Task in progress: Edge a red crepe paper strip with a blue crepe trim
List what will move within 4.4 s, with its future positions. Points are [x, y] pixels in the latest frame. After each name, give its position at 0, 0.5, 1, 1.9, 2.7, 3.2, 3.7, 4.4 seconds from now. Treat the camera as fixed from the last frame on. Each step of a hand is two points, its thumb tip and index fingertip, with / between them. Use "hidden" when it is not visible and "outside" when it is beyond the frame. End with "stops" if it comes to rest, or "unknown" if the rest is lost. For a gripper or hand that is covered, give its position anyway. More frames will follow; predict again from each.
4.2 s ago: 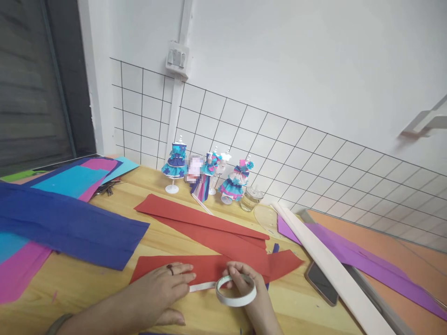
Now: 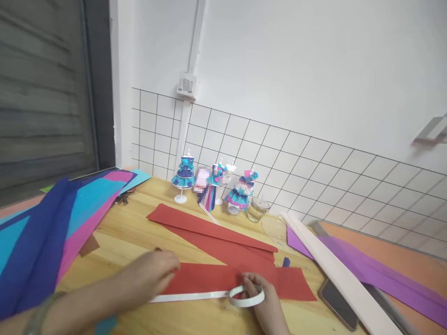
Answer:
white double-sided tape roll: [247, 296] [245, 297] [245, 287] [242, 282] [239, 279] [238, 277] [233, 278] [232, 280]
left hand: [168, 268]/[169, 279] [166, 300]/[173, 302] [154, 298]/[162, 300] [206, 292]/[207, 298] [208, 299]/[207, 301] [205, 300]/[206, 296] [208, 301]/[212, 299] [204, 301]/[208, 298]

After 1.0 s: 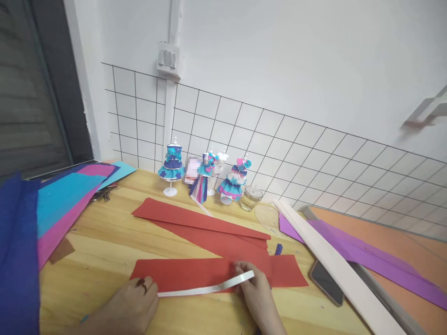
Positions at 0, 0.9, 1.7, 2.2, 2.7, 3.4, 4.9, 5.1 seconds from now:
white double-sided tape roll: [238, 279] [235, 276] [232, 273] [231, 271] [226, 272] [224, 274] [235, 274] [236, 274]
left hand: [140, 302]/[150, 301] [198, 289]/[198, 295] [200, 296]/[199, 298] [197, 298]/[198, 293] [200, 298]/[204, 295] [195, 299]/[200, 295] [198, 283]/[199, 294] [199, 284]/[200, 294]

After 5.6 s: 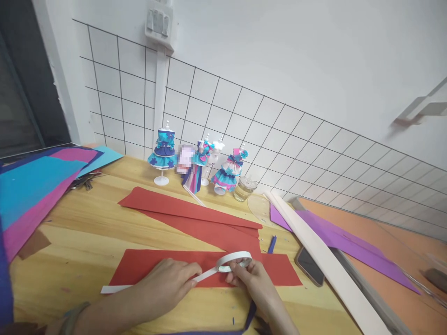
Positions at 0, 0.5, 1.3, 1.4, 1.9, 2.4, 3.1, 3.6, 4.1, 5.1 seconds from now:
white double-sided tape roll: [234, 262] [236, 259] [246, 265] [247, 264] [249, 264] [251, 267] [251, 268] stops
left hand: [194, 278]/[197, 283] [190, 285]/[200, 274] [186, 286]/[195, 287] [188, 288]/[198, 285] [193, 302]/[208, 278] [196, 308]/[209, 280] [198, 325]/[208, 279] [200, 329]/[211, 280] [203, 333]/[215, 278] [164, 295]/[178, 286]
right hand: [229, 260]/[227, 274] [232, 259]/[230, 272] [244, 262]/[244, 275] [246, 263]/[247, 276] [249, 263]/[251, 275] [254, 266]/[257, 278] [257, 270]/[261, 281] [259, 271]/[262, 281] [261, 271]/[262, 283] [261, 275]/[262, 284]

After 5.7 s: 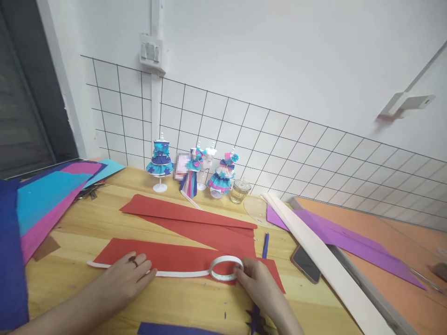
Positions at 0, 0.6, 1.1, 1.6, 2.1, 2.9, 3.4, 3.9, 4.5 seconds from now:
white double-sided tape roll: [226, 268] [215, 268] [215, 266] [212, 266] [210, 260] [211, 260] [217, 264] [223, 265] [223, 266]
left hand: [144, 272]/[155, 272] [181, 266]/[184, 275] [191, 274]/[192, 275] [202, 264]/[196, 270] [199, 253]/[196, 270] [198, 267]/[198, 267] [186, 277]/[200, 257] [193, 271]/[199, 261] [199, 270]/[200, 255]
right hand: [237, 269]/[242, 282] [226, 273]/[235, 284] [224, 270]/[233, 283] [221, 263]/[222, 275] [213, 262]/[215, 258] [210, 263]/[211, 273] [217, 265]/[219, 276] [222, 267]/[225, 277] [225, 268]/[226, 276]

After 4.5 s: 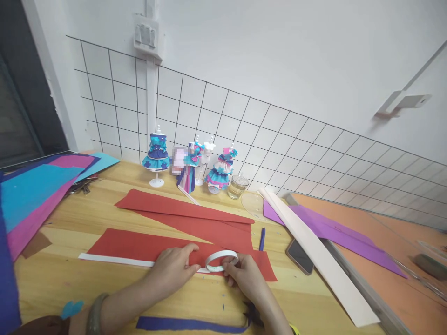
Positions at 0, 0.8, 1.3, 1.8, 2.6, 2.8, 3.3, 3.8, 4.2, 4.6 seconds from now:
white double-sided tape roll: [221, 261] [222, 261] [228, 262] [232, 263] [235, 263] [236, 263] [236, 264] [236, 263] [235, 261] [237, 284]
left hand: [197, 265]/[198, 250] [203, 265]/[200, 235] [209, 267]/[202, 234] [214, 268]/[204, 234] [218, 263]/[205, 232] [221, 266]/[206, 232] [223, 267]/[206, 233] [225, 271]/[206, 235] [226, 271]/[207, 234] [228, 274]/[207, 233]
right hand: [223, 263]/[224, 270] [223, 262]/[227, 272] [233, 265]/[236, 273] [240, 265]/[241, 272] unknown

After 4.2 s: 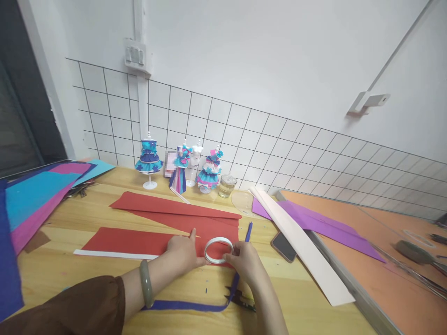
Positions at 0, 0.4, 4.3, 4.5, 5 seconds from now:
white double-sided tape roll: [219, 250] [220, 271] [210, 259] stops
red crepe paper strip: [172, 247] [172, 248] [156, 249] [147, 249] [147, 249]
left hand: [210, 260]/[194, 229] [212, 262]/[195, 228] [69, 245]/[81, 236] [152, 252]/[157, 250] [198, 262]/[200, 258]
right hand: [229, 256]/[234, 260] [226, 260]/[225, 269] [216, 259]/[218, 266] stops

